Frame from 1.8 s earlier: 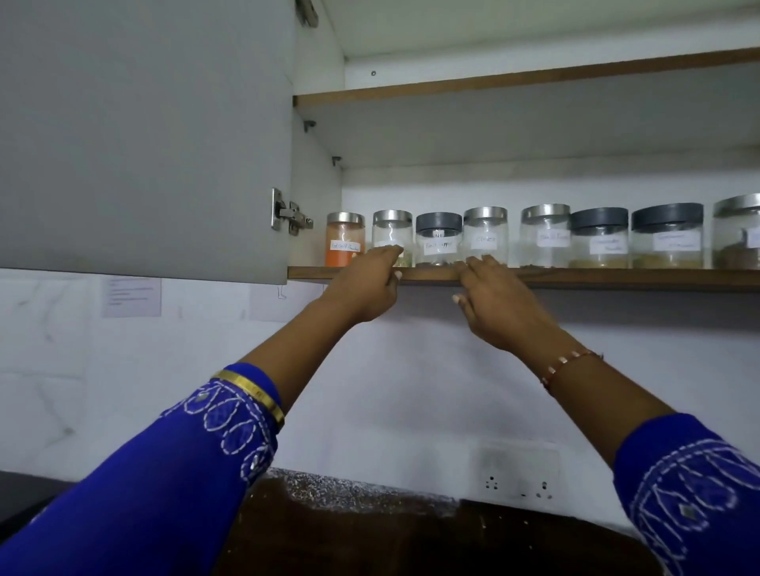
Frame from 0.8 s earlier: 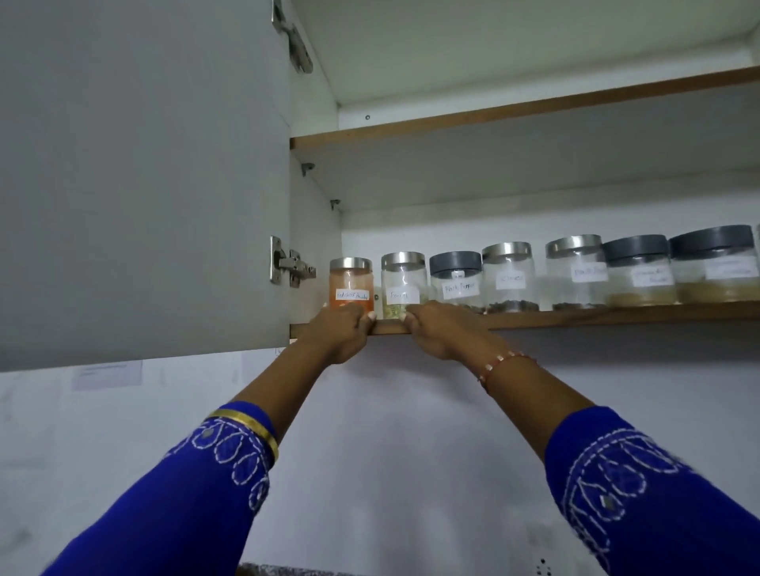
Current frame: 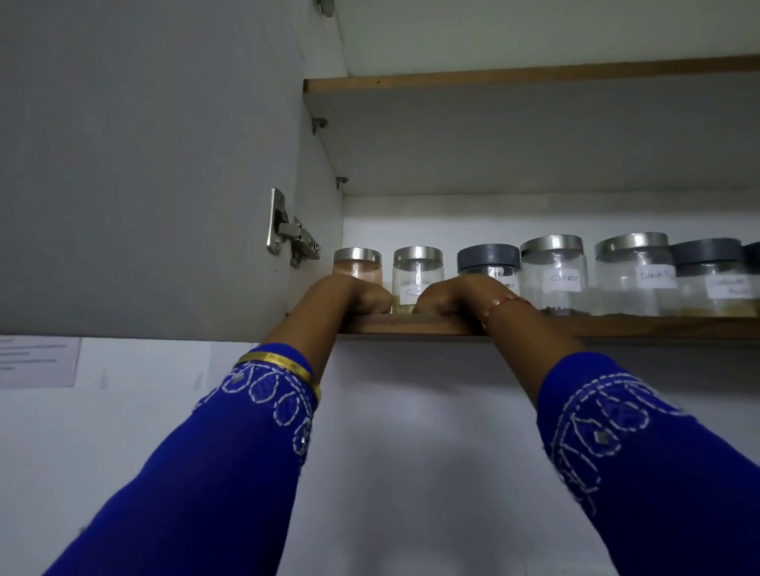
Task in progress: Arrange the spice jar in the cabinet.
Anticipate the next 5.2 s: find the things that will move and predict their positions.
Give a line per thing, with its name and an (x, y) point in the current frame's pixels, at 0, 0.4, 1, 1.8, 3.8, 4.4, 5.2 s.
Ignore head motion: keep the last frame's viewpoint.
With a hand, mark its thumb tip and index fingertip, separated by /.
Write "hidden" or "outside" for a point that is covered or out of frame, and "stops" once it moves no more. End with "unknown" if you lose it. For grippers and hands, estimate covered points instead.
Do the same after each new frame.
steel-lidded jar of red chilli powder: (357, 271) (355, 272) (354, 276) (353, 286) stops
grey-lidded black pepper jar: (489, 272) (489, 272) (489, 272) (492, 280) (471, 279) (472, 286) (472, 286)
steel-lidded cloves jar: (555, 276) (555, 276) (555, 276) (552, 272) (523, 284) stops
left hand: (373, 313)/(379, 321) (374, 312)/(373, 317) (384, 311)/(381, 317) (487, 316)/(478, 335) (512, 310)/(517, 314) (560, 321)/(529, 316) (571, 335)/(535, 311)
right hand: (425, 319)/(422, 328) (410, 321)/(419, 317) (419, 320)/(421, 330) (526, 294)/(535, 323) (567, 311)/(564, 316) (641, 344)/(632, 313) (671, 358)/(649, 305)

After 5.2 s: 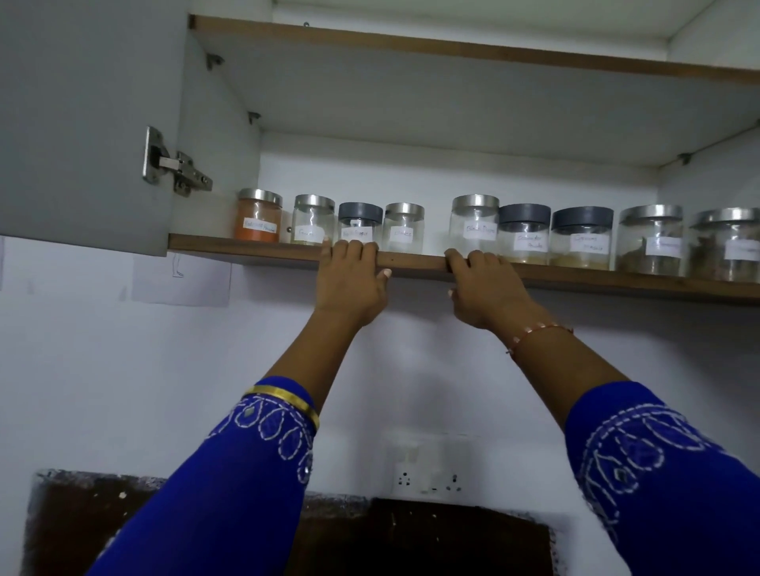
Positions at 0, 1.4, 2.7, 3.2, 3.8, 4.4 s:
steel-lidded black pepper jar: (475, 224) (475, 226) (454, 228) stops
grey-lidded coriander powder jar: (524, 234) (523, 236) (493, 240) stops
left hand: (385, 267)/(372, 249) (516, 243)/(493, 238) (478, 262)/(470, 270) (488, 247)/(474, 259) (593, 271)/(562, 276) (631, 254)/(593, 251)
right hand: (449, 288)/(451, 251) (547, 243)/(532, 242) (509, 275)/(509, 272) (558, 253)/(558, 276) (650, 268)/(639, 270) (672, 265)/(661, 229)

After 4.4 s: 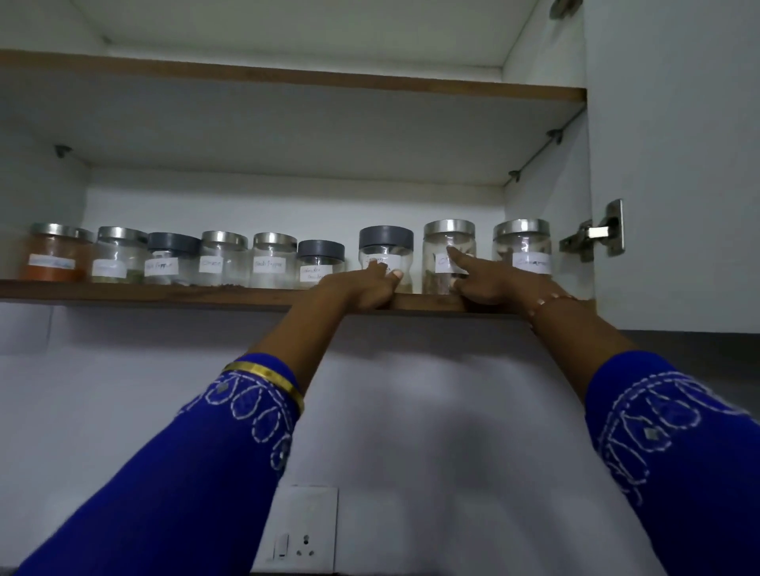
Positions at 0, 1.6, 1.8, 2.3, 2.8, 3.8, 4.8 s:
steel-lidded jar of whole spice: (449, 257) (421, 268) stops
steel-lidded cinnamon jar: (522, 251) (522, 251) (522, 251) (522, 251) (522, 251) (522, 251) (494, 266)
left hand: (396, 272)/(381, 271) (396, 281)/(385, 286) (395, 272)/(389, 285) (404, 303)/(392, 290) (404, 307)/(391, 289) (429, 297)/(397, 301) (481, 295)/(478, 304)
right hand: (450, 281)/(448, 244) (436, 285)/(437, 286) (440, 273)/(451, 293) (450, 302)/(453, 294) (449, 303)/(457, 280) (488, 286)/(481, 264) (511, 291)/(499, 288)

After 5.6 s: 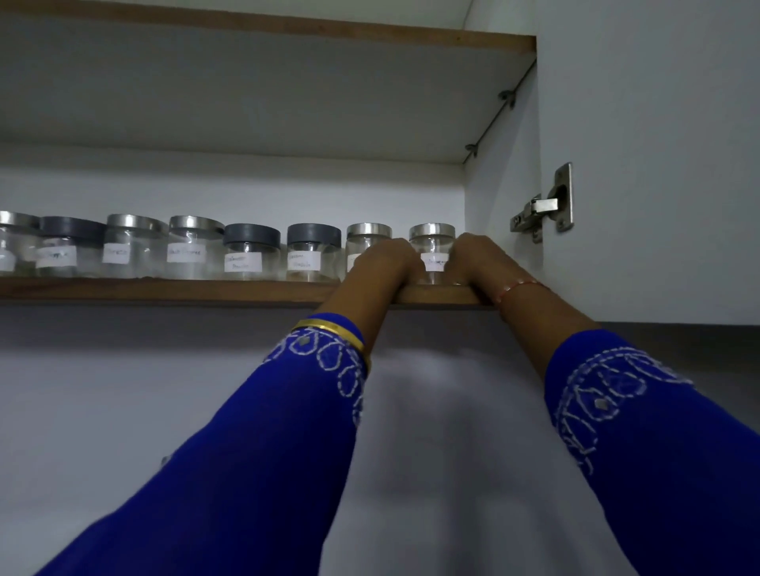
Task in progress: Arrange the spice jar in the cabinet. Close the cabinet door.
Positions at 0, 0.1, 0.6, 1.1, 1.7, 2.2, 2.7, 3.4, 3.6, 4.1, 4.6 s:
left hand: (410, 267)/(403, 267) (403, 263)/(395, 264) (388, 299)/(386, 284) (279, 332)/(295, 268) unknown
right hand: (443, 269)/(451, 263) (450, 264)/(454, 264) (458, 289)/(460, 279) (397, 326)/(418, 270) unknown

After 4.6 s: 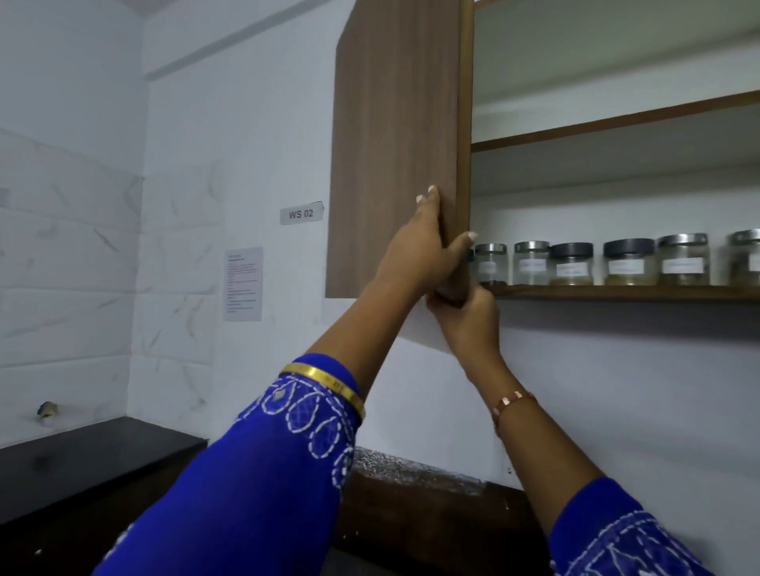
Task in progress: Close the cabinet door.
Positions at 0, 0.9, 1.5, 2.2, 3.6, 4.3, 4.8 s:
wooden cabinet door: (401, 143) (427, 183) (421, 194) stops
left hand: (475, 230)/(432, 179) (491, 296)/(492, 257) (489, 303)/(496, 263) (545, 301)/(551, 267) unknown
right hand: (427, 290)/(430, 287) (531, 283)/(546, 274) (532, 284)/(550, 276) (595, 275)/(605, 251) unknown

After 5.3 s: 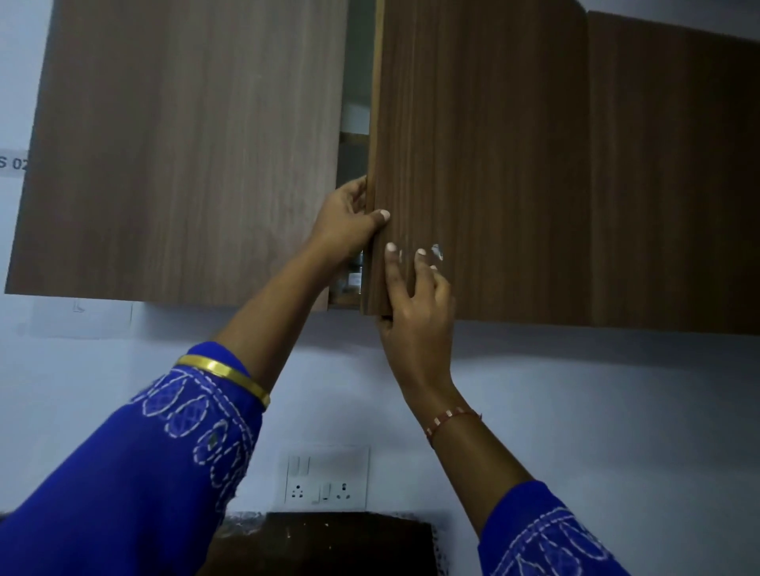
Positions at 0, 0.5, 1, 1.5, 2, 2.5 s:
wooden cabinet door with sticker mark: (481, 160) (462, 190) (437, 209) (436, 225) stops
left hand: (384, 213)/(378, 179) (322, 257)/(307, 239) (314, 291)/(297, 256) (333, 299)/(298, 255) (320, 309)/(300, 268) (311, 324)/(302, 287)
right hand: (388, 315)/(396, 251) (374, 308)/(366, 266) (368, 312)/(359, 272) (357, 326)/(355, 279) (360, 331)/(354, 284) (343, 334)/(356, 293)

